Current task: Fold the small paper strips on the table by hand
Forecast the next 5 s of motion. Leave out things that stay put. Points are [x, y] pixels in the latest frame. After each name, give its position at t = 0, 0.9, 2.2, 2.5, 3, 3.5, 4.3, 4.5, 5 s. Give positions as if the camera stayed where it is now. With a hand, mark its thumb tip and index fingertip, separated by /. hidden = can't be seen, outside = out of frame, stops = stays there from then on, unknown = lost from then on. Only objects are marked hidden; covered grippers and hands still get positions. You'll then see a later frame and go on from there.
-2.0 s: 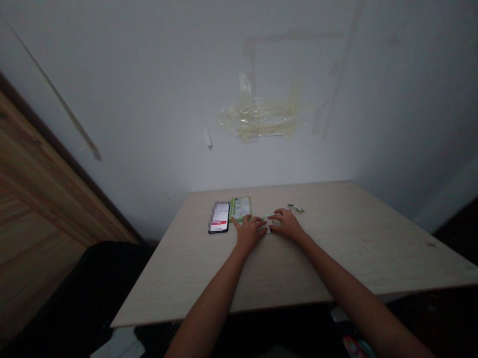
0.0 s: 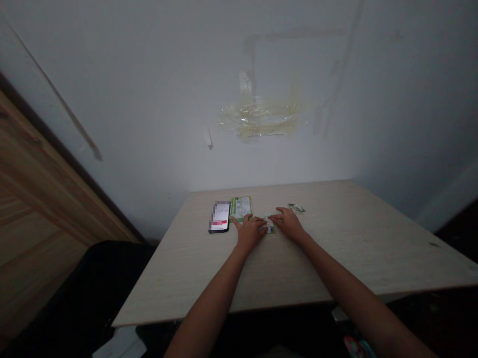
left hand: [267, 228]/[268, 223] [263, 226]/[261, 221] [262, 225]/[261, 218] [259, 221]/[260, 220] [260, 222]/[262, 222] [267, 227]/[268, 223] stops
right hand: [273, 219]/[270, 217] [274, 222]/[274, 216] [276, 221]/[275, 220] [277, 218]/[275, 218] [279, 218]/[276, 219] [278, 221]/[276, 221] [279, 221]/[278, 223] stops

